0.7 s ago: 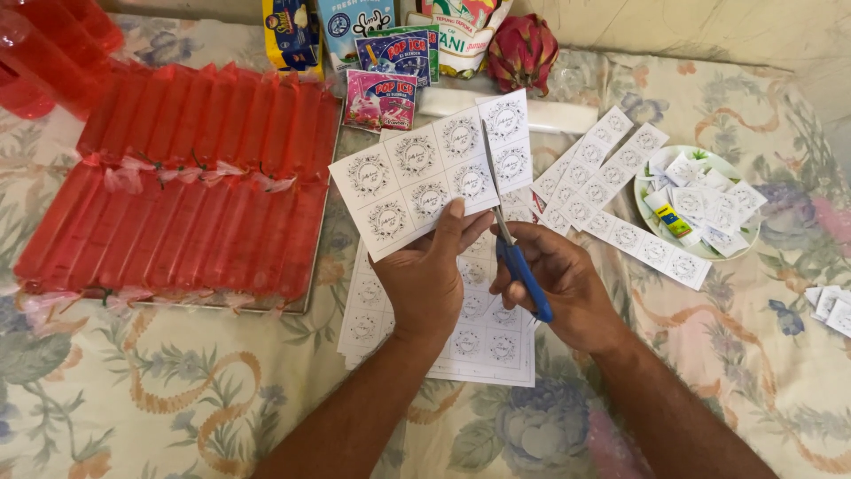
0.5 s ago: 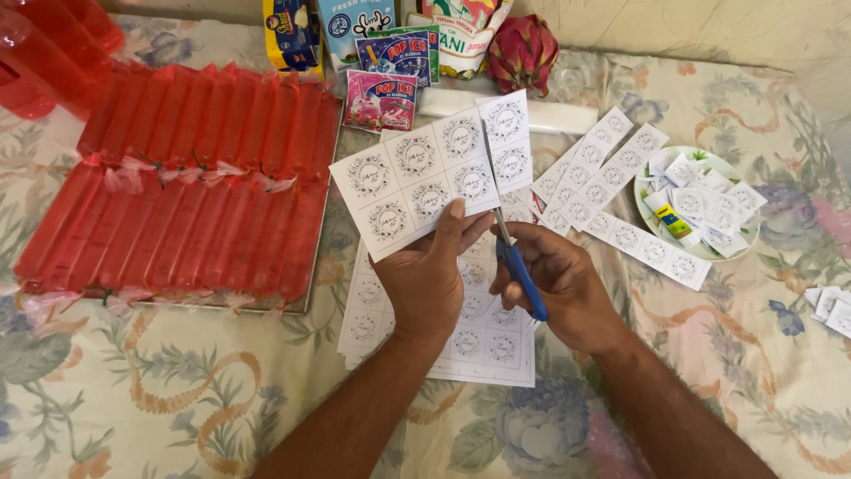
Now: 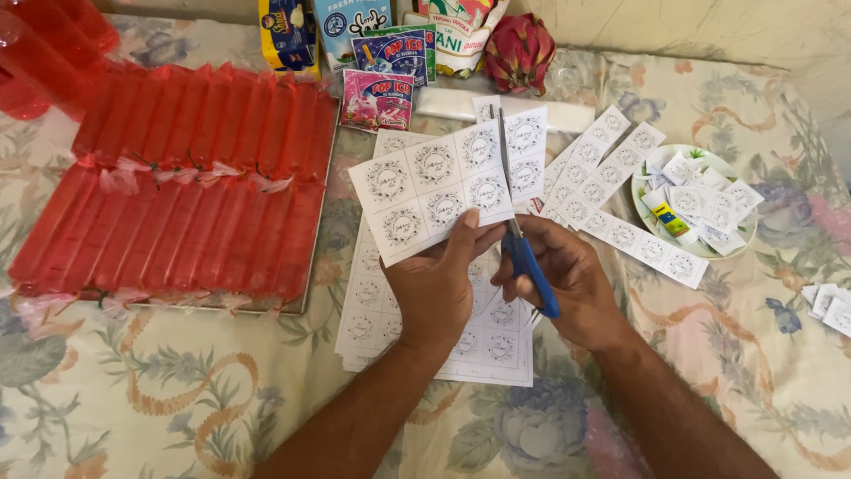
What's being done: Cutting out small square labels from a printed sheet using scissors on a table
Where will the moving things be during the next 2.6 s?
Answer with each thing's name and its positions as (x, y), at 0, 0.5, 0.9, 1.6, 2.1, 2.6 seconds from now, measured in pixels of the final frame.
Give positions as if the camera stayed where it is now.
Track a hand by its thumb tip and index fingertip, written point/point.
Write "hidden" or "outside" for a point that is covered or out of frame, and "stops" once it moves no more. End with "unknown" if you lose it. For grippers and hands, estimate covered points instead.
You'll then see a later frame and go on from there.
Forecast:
blue-handled scissors: (515, 226) (512, 225) (512, 224) (556, 197) (585, 181) (556, 197)
printed label sheet piece: (432, 190) (431, 189) (431, 189) (469, 196) (508, 190) (451, 165)
two-label paper strip: (527, 153) (523, 152) (522, 154) (532, 274) stops
left hand: (472, 225)/(445, 192) (471, 223)/(442, 188) (470, 221)/(441, 186) (497, 238)/(478, 209) (492, 215)/(486, 209) (464, 197)/(449, 183)
right hand: (513, 283)/(506, 221) (512, 281)/(507, 222) (510, 280)/(506, 221) (535, 252)/(547, 194) (553, 237)/(575, 186) (546, 247)/(543, 201)

